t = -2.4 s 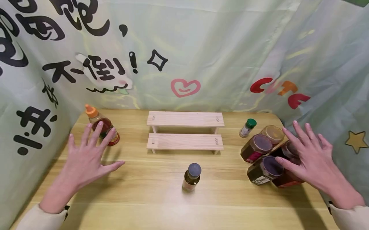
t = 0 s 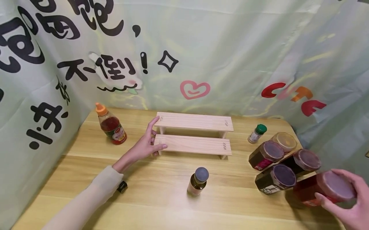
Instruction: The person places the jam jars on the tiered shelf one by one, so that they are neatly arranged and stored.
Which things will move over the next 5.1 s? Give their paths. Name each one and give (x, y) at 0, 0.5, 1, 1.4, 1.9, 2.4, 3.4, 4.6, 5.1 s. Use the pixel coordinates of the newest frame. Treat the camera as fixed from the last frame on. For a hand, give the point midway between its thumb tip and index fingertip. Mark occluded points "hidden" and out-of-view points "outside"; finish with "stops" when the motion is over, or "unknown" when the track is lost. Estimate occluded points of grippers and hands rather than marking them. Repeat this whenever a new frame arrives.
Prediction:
red jam jar with red label: hidden hidden (326, 149) (283, 128) (227, 113) (190, 109) (175, 110) stops

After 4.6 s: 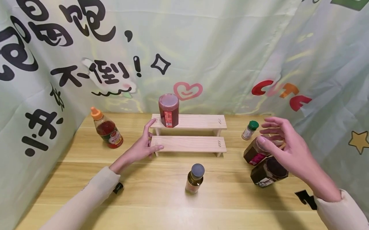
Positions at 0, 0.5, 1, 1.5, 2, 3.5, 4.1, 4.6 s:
dark jam jar with white label: (269, 172) (269, 172) (269, 172) (269, 170) (259, 173) (216, 116) (199, 111) (196, 111)
right hand: (264, 130) (279, 159) (279, 172) (278, 172) (269, 173) (223, 112) (205, 105) (202, 105)

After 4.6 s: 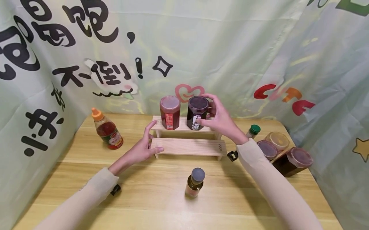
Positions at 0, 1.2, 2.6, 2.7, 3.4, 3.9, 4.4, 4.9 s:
dark jam jar with magenta label: (265, 152) (265, 152) (262, 154) (262, 154) (254, 157) (248, 140) (240, 125) (229, 114)
right hand: (203, 108) (235, 117) (269, 154) (268, 153) (260, 154) (255, 138) (247, 121) (235, 109)

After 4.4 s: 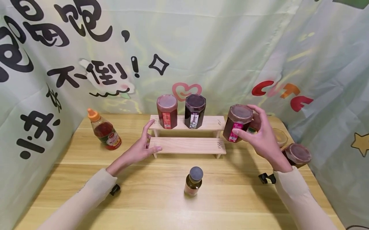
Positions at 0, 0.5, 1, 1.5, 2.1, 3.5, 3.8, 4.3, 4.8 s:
dark jam jar with magenta label: (238, 123) (226, 112) (220, 112) stops
dark brown jam jar: (295, 157) (295, 157) (295, 157) (295, 157) (295, 157) (292, 159) (293, 160) (292, 158) (255, 143)
right hand: (245, 118) (232, 107) (226, 106) (226, 107) (250, 115) (300, 155) (301, 156) (303, 155) (263, 140)

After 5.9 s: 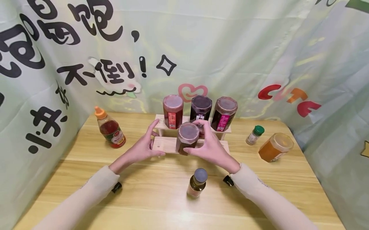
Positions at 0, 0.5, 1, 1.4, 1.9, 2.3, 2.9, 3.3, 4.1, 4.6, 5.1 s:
dark brown jam jar: (187, 139) (175, 138) (170, 137) stops
orange jam jar: (276, 148) (276, 148) (276, 148) (276, 148) (276, 148) (276, 148) (276, 148) (278, 147) (270, 155) (255, 151) hidden
right hand: (193, 137) (179, 136) (177, 136) (184, 137) (219, 139) (269, 134) (290, 140) (285, 144) (276, 150) (259, 147) unknown

